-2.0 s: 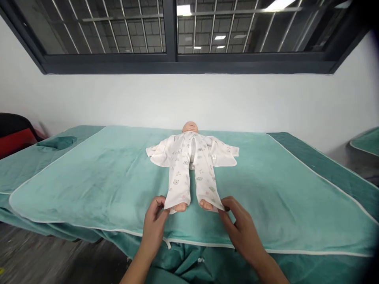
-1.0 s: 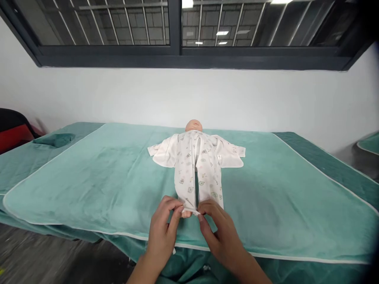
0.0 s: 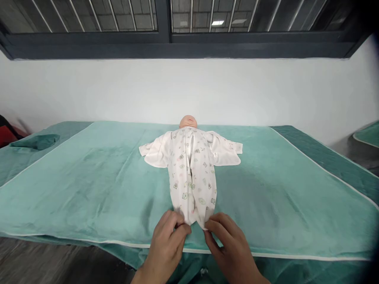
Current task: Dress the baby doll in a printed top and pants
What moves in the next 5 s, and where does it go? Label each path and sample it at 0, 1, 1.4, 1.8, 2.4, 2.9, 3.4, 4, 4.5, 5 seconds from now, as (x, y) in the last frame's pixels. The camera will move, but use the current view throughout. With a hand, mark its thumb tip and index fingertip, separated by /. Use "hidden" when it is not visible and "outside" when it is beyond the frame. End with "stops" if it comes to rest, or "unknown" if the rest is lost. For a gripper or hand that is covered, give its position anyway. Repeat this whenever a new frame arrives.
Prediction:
white printed baby pants: (191, 170) (192, 174) (190, 173) (191, 175) (191, 199) stops
white printed baby top: (217, 148) (217, 148) (217, 148) (217, 148) (212, 148) (212, 149) (188, 141) (179, 144) (189, 138) (188, 146)
left hand: (183, 229)/(191, 235) (180, 164)/(182, 163) (183, 167)/(184, 162) (177, 164)/(178, 164) (163, 165)/(168, 167) (163, 163)/(169, 164) (163, 163)/(168, 162) (152, 159)/(146, 156) (185, 150)/(185, 151) (180, 172)/(179, 163)
right hand: (208, 230)/(205, 232) (208, 162)/(202, 162) (205, 162)/(202, 164) (206, 167)/(207, 173) (227, 164)/(224, 162) (228, 154)/(229, 154) (200, 152)/(198, 155) (185, 140)/(186, 132) (189, 145)/(188, 133) (205, 173)/(204, 164)

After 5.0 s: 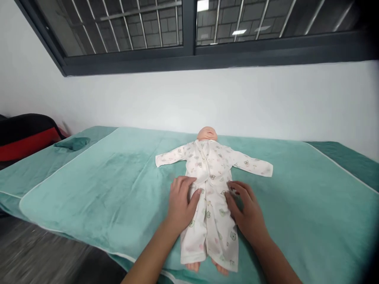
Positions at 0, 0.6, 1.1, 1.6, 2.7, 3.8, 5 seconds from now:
left hand: (198, 189)/(197, 179) (189, 152)/(191, 152) (205, 137)/(206, 141) (207, 137)/(207, 139) (210, 136)/(209, 137) (209, 135)/(206, 136) (209, 138)/(208, 135)
right hand: (227, 195)/(227, 183) (243, 176)/(240, 175) (208, 141)/(211, 145) (213, 137)/(212, 140) (213, 136)/(211, 137) (208, 138)/(207, 141) (207, 140)/(209, 139)

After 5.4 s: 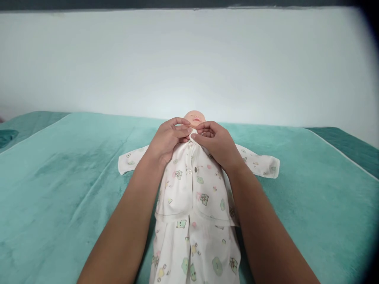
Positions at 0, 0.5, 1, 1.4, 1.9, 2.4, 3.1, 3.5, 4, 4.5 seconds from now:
left hand: (195, 131)/(190, 125) (195, 132)/(191, 127) (195, 134)/(192, 128) (196, 131)/(193, 127) (196, 131)/(192, 126) (195, 132)/(190, 124) (197, 132)/(194, 127) (194, 133)/(192, 127) (192, 133)/(192, 132) (194, 134)/(195, 138)
right hand: (195, 135)/(197, 131) (196, 134)/(197, 131) (197, 136)/(197, 133) (196, 133)/(197, 132) (196, 134)/(196, 133) (196, 134)/(197, 133) (196, 137)/(196, 133) (196, 136)/(197, 131) (201, 139)/(200, 135) (201, 142)/(199, 137)

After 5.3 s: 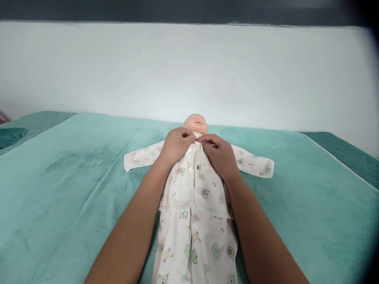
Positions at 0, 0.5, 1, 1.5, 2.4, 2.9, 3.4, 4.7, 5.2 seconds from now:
left hand: (194, 137)/(195, 141) (191, 137)/(195, 133) (193, 144)/(196, 145) (198, 146)/(198, 150) (201, 147)/(199, 147) (200, 147)/(195, 144) (198, 148)/(195, 146) (196, 146)/(196, 150) (197, 145)/(195, 149)
right hand: (205, 144)/(198, 143) (203, 142)/(205, 145) (202, 154)/(207, 157) (201, 145)/(203, 152) (199, 155)/(198, 151) (197, 155)/(199, 150) (199, 150)/(202, 153) (200, 148)/(203, 154) (198, 149)/(199, 150)

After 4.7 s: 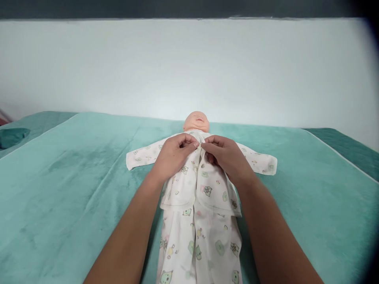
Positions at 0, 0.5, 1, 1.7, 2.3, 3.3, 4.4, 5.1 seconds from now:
left hand: (199, 143)/(199, 147) (200, 142)/(198, 146) (199, 144)/(198, 146) (199, 147)/(198, 147) (200, 148)/(197, 147) (196, 178)/(194, 179) (204, 172)/(197, 179) (201, 172)/(191, 182)
right hand: (203, 145)/(206, 152) (201, 146)/(201, 148) (199, 147)/(203, 148) (200, 149)/(201, 148) (202, 149)/(202, 149) (203, 170)/(212, 179) (205, 162)/(209, 176) (201, 176)/(205, 176)

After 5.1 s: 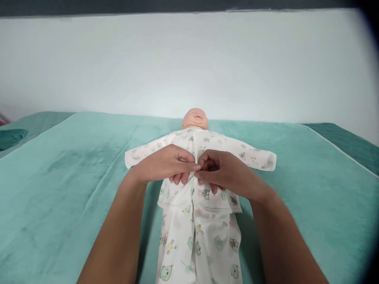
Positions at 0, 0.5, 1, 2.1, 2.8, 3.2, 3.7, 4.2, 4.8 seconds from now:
left hand: (199, 169)/(188, 179) (191, 172)/(189, 177) (188, 169)/(187, 169) (195, 139)/(201, 132) (132, 161)/(132, 149) (119, 161)/(124, 149) (123, 160)/(127, 152) stops
right hand: (198, 173)/(203, 173) (198, 177)/(202, 169) (197, 169)/(202, 167) (209, 144)/(210, 133) (258, 171)/(263, 158) outside/(256, 265) outside outside outside

